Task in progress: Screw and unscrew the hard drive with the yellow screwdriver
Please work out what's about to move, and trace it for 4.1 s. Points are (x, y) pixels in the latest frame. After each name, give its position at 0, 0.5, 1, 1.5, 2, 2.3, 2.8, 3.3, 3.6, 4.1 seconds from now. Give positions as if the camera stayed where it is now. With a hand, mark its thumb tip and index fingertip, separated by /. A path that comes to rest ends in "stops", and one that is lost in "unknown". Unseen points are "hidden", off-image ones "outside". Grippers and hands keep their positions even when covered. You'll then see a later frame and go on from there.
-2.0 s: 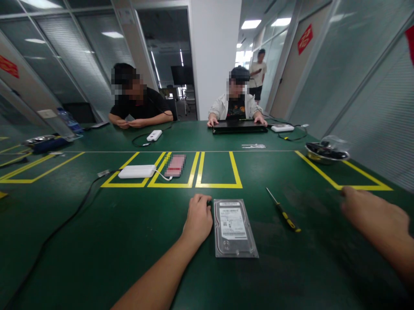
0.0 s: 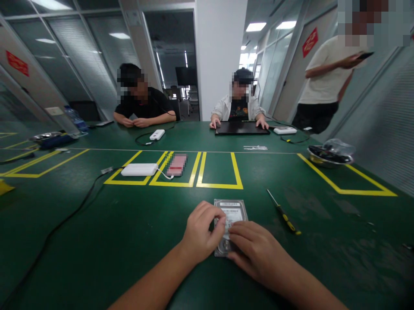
tiny metal screw: (224, 218) (221, 212) (219, 216) (218, 243) (219, 248) stops
left hand: (222, 219)/(225, 220) (219, 210)/(221, 213) (220, 214)/(219, 219) (222, 242)/(221, 245) (222, 253)/(222, 251) (221, 252)/(221, 251) (219, 253)/(221, 253) (220, 254)/(219, 256) (218, 254)/(219, 254) (215, 251)/(218, 253)
right hand: (231, 253)/(226, 244) (233, 257)/(225, 239) (233, 255)/(226, 238) (233, 254)/(227, 238) (234, 254)/(227, 237) (233, 254)/(226, 237) (233, 254)/(227, 237) (233, 260)/(229, 240) (234, 246)/(234, 236) (286, 213)/(285, 208)

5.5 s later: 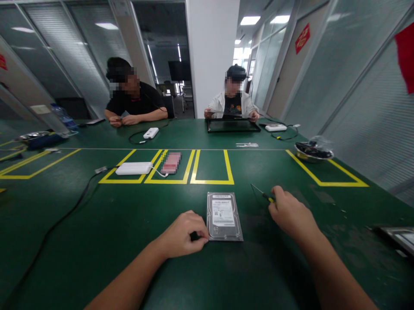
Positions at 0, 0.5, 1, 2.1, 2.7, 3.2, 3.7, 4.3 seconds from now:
yellow and black screwdriver: (269, 199) (268, 189) (225, 208) (214, 211) (213, 214) (213, 214) stops
right hand: (275, 202)/(274, 197) (268, 191)/(278, 175) (229, 218)/(233, 198) (216, 216)/(216, 199) (217, 219)/(218, 203) (216, 219)/(218, 203) (215, 217)/(216, 200) (212, 220)/(210, 205)

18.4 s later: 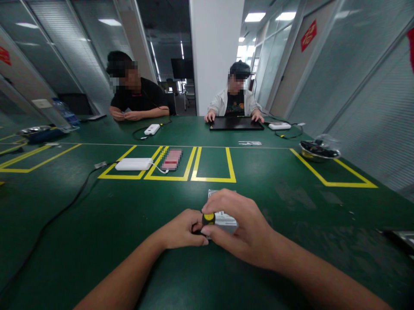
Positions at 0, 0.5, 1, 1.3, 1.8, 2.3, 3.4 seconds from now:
yellow and black screwdriver: (208, 221) (210, 219) (214, 217) (239, 194) (262, 196) (252, 198) (253, 205)
right hand: (207, 232)/(205, 220) (206, 231)/(203, 212) (210, 228)/(208, 211) (235, 198)/(236, 186) (261, 199)/(262, 198) (252, 209)/(250, 207) (264, 197)/(265, 200)

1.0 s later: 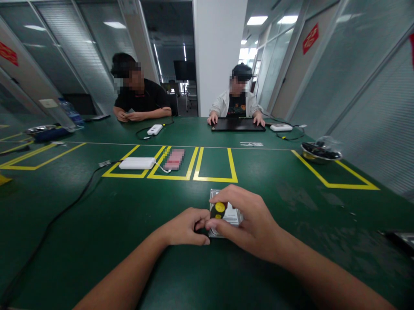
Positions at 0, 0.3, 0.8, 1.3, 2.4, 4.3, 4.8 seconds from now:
yellow and black screwdriver: (217, 213) (242, 191) (263, 196) (253, 198) (254, 204) stops
left hand: (209, 242)/(207, 230) (210, 245)/(205, 229) (206, 240)/(203, 229) (203, 203)/(201, 209) (203, 200)/(205, 203) stops
right hand: (213, 223)/(212, 207) (238, 195)/(239, 184) (263, 198)/(263, 197) (253, 209)/(251, 206) (265, 197)/(266, 200) unknown

